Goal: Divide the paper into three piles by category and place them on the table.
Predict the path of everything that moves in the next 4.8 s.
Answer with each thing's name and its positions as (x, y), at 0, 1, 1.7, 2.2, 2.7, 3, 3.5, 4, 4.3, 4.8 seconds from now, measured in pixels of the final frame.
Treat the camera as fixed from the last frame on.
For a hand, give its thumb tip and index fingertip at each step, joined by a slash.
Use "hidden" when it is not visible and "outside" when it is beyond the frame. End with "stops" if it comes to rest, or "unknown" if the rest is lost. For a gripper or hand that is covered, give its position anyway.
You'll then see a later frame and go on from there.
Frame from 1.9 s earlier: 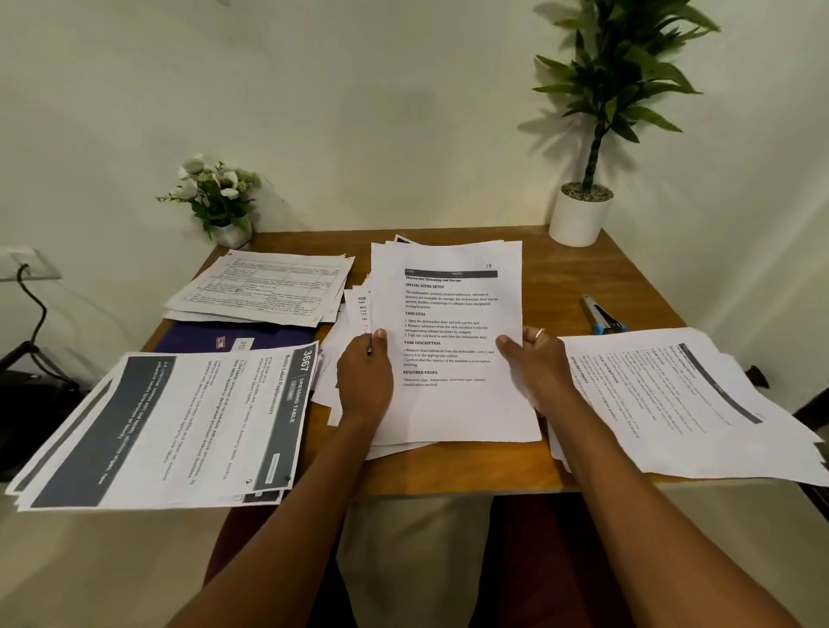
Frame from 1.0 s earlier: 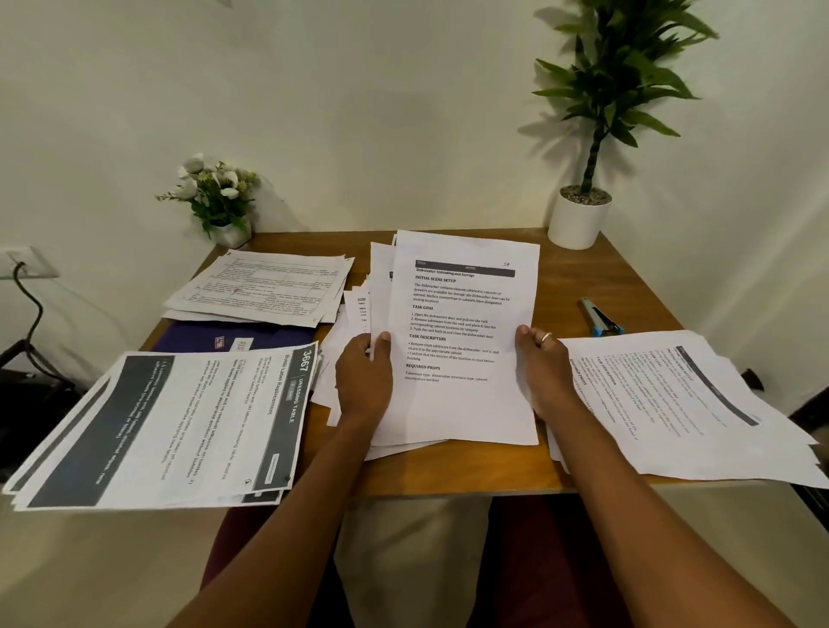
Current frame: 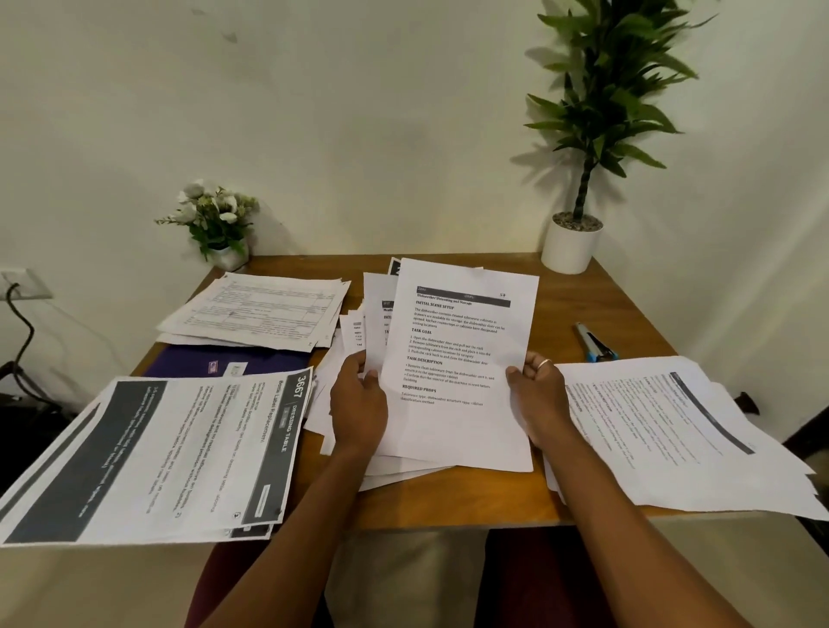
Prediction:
printed sheet with thin dark header: (460, 363) (608, 407) (653, 425) (668, 430) (668, 430) (668, 430) (668, 430) (668, 430) (668, 430) hidden
printed sheet with thin dark header: (378, 317) (442, 381) (440, 376) (438, 369) (447, 365) (509, 385) (584, 426) (648, 448) stops
sheet numbered 2721: hidden (440, 280) (440, 280) (440, 280) (440, 280) (440, 280) (440, 280) (443, 356) stops
right hand: (508, 365)/(511, 352) (674, 422)/(706, 414) (548, 404)/(568, 390) (495, 356)/(522, 327) (475, 338)/(496, 311) (564, 347)/(586, 328) (639, 437)/(703, 385) (463, 414)/(471, 363) (484, 388)/(492, 361) (498, 376)/(504, 350)

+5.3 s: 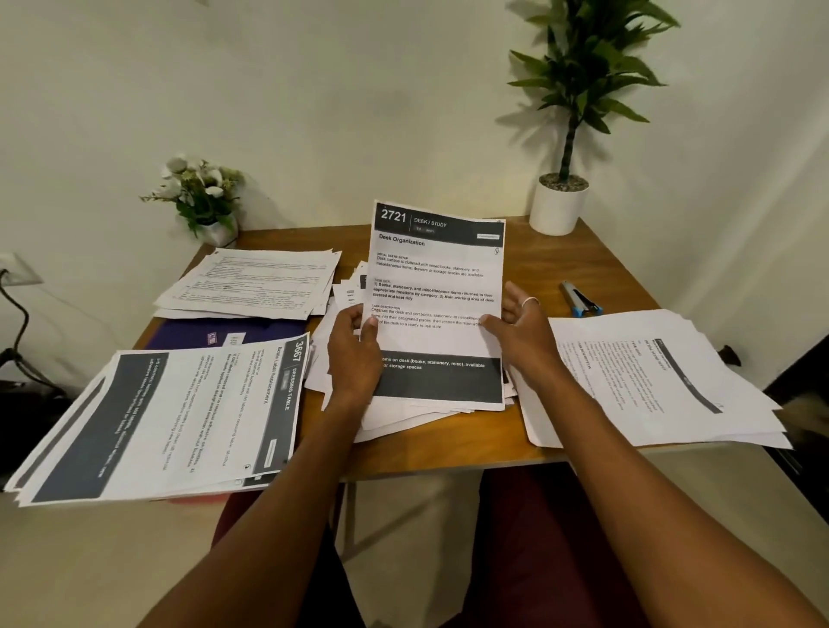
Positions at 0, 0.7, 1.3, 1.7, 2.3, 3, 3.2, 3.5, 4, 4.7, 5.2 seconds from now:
sheet numbered 2721: (434, 308) (307, 347) (198, 423) (146, 427) (146, 427) (146, 427) (146, 427) (146, 427) (146, 427) hidden hidden
sheet numbered 2886: hidden (404, 350) (404, 350) (404, 350) (410, 327) (429, 306) (432, 317) (360, 366) (168, 408) (183, 420) (169, 418)
left hand: (371, 317)/(362, 308) (276, 299)/(270, 319) (222, 352)/(234, 337) (319, 339)/(321, 323) (388, 348)/(369, 334) (380, 310)/(375, 301) (371, 306)/(374, 304) (331, 302)/(332, 309) (200, 342)/(209, 337) (255, 349)/(263, 326) (389, 347)/(379, 334)
right hand: (479, 316)/(502, 284) (450, 297)/(438, 291) (442, 344)/(467, 314) (441, 341)/(474, 303) (445, 328)/(464, 285) (481, 309)/(477, 300) (480, 290)/(472, 282) (428, 330)/(427, 309) (447, 331)/(453, 321) (449, 339)/(473, 307) (461, 326)/(479, 294)

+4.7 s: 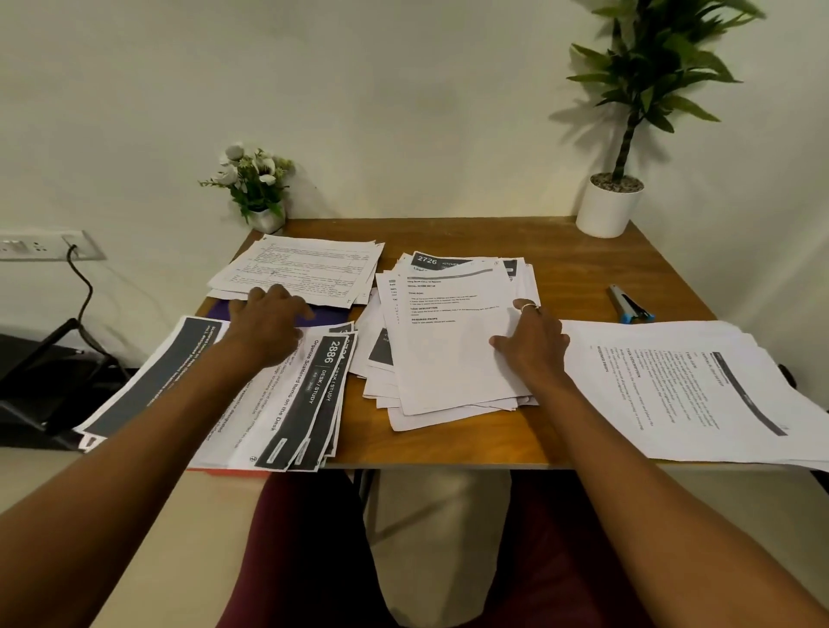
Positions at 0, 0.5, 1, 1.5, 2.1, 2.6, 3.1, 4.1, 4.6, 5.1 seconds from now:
sheet with grey header and short text: (459, 337) (470, 329) (513, 289) (504, 316) (512, 300) (621, 263) (609, 267) (661, 245) stops
sheet with grey header and short text: hidden hidden (416, 296) (416, 296) (416, 296) (416, 296) (416, 296) (478, 333) (513, 317) (595, 267)
left hand: (302, 332)/(310, 311) (432, 340)/(422, 326) (439, 316)/(421, 301) (437, 334)/(422, 322) (437, 319)/(422, 310) (455, 345)/(446, 341) (440, 352)/(426, 343) (403, 332)/(380, 304) (418, 301)/(425, 302) (468, 358)/(441, 336)
right hand: (491, 336)/(516, 306) (504, 324)/(524, 293) (543, 313)/(541, 303) (622, 310)/(625, 311) (588, 281)/(583, 278) (616, 311)/(619, 305) (603, 289)/(615, 279) (525, 311)/(531, 299) (548, 311)/(548, 302) (615, 291)/(616, 282)

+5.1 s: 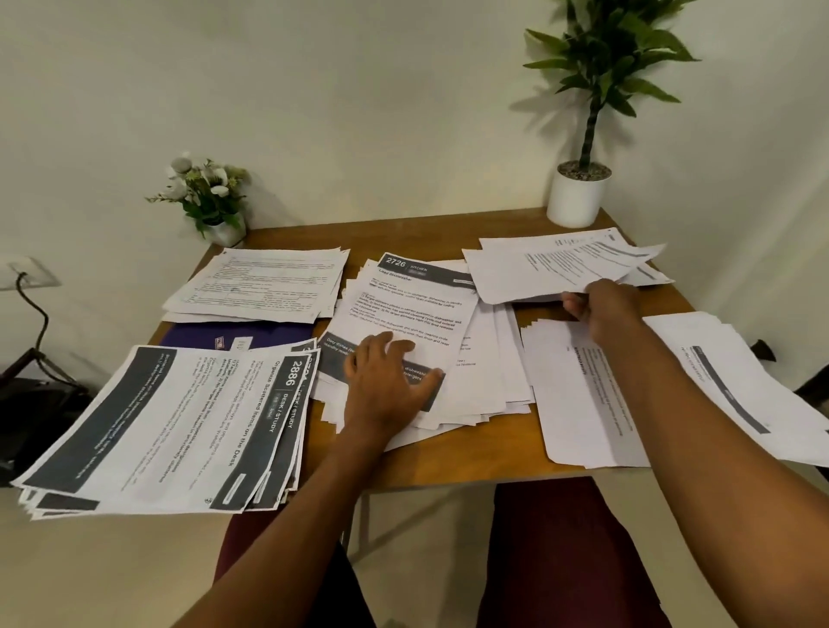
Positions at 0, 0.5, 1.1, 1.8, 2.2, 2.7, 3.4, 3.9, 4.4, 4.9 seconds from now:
sheet with grey header and short text: (560, 267) (548, 254) (566, 264) stops
sheet numbered 2726: (399, 326) (400, 325) (409, 314) (464, 300) (327, 329) (211, 400) (184, 422) stops
printed sheet with thin dark header: hidden hidden hidden hidden (395, 340) (395, 340) (395, 340) (397, 336) (460, 295) (515, 339)
left hand: (438, 369)/(411, 346) (447, 380)/(417, 341) (448, 347)/(439, 345) (397, 333)/(382, 325) (231, 338)/(235, 334) (113, 379)/(103, 368) (292, 368)/(277, 334) (382, 374)/(355, 342) (386, 322)/(340, 302) (452, 344)/(439, 325)
right hand: (586, 286)/(587, 276) (580, 280)/(594, 274) (460, 293)/(459, 306) (492, 308)/(492, 284) (446, 330)/(449, 295) (293, 435)/(291, 413) (411, 357)/(424, 339) (426, 336)/(462, 295) (488, 319)/(494, 310) (543, 313)/(600, 286)

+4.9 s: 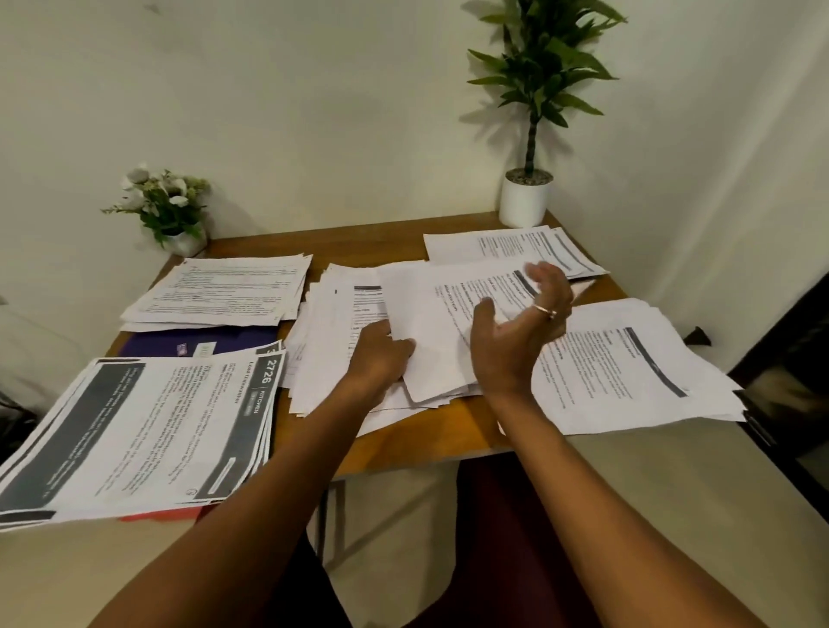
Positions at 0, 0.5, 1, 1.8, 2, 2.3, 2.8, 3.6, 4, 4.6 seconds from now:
printed sheet with thin dark header: (460, 321) (606, 364) (599, 364) (599, 364) (599, 364) (599, 364) (599, 364) hidden hidden hidden
printed sheet with thin dark header: (352, 330) (352, 330) (352, 330) (378, 321) (377, 322) (404, 309) (494, 326) (600, 355) (579, 356) (579, 356)
printed sheet with thin dark header: hidden hidden hidden hidden hidden hidden (370, 336) (370, 336) (370, 336) (409, 293)
left hand: (410, 335)/(398, 319) (494, 344)/(496, 347) (388, 346)/(371, 326) (346, 327)/(329, 315) (334, 320)/(326, 304) (331, 318)/(330, 312) (427, 338)/(418, 326) (461, 324)/(460, 306) (389, 368)/(364, 347) (365, 339)/(315, 322)
right hand: (487, 300)/(532, 272) (486, 321)/(485, 307) (431, 340)/(440, 318) (432, 330)/(452, 307) (429, 313)/(459, 304) (444, 314)/(444, 310) (534, 306)/(601, 271) (482, 329)/(476, 313) (407, 333)/(421, 306) (442, 317)/(448, 307)

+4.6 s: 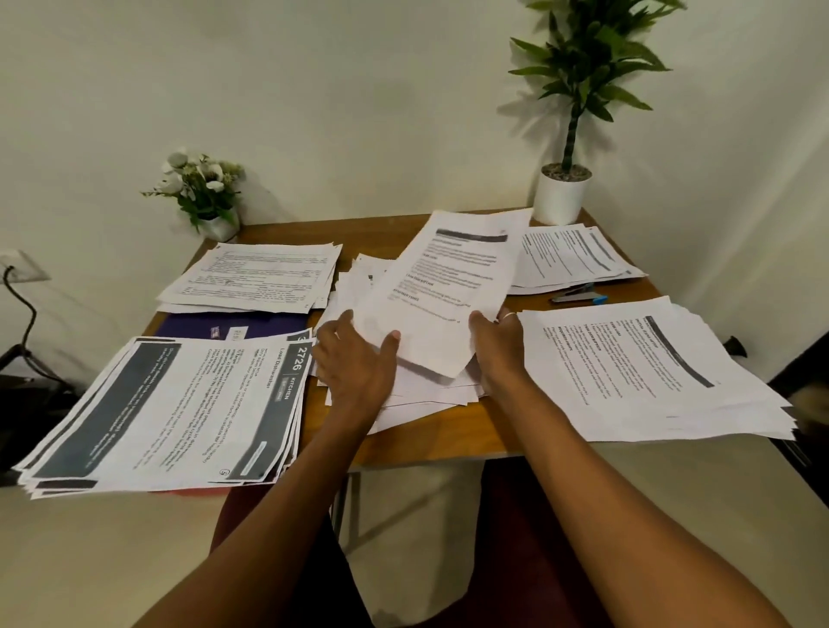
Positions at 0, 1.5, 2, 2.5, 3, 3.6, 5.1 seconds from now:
printed sheet with thin dark header: (447, 287) (634, 367) (627, 366) stops
sheet with grey header and short text: hidden (432, 322) (432, 322) (432, 322) (432, 322) (427, 313) (454, 319)
left hand: (395, 332)/(346, 312) (464, 336)/(463, 343) (402, 342)/(364, 323) (406, 345)/(384, 336) (413, 344)/(372, 328) (383, 336)/(380, 325) (388, 339)/(370, 315)
right hand: (473, 313)/(480, 304) (487, 319)/(486, 302) (446, 351)/(473, 322) (439, 357)/(469, 331) (435, 361)/(462, 331) (441, 353)/(463, 328) (485, 330)/(490, 316)

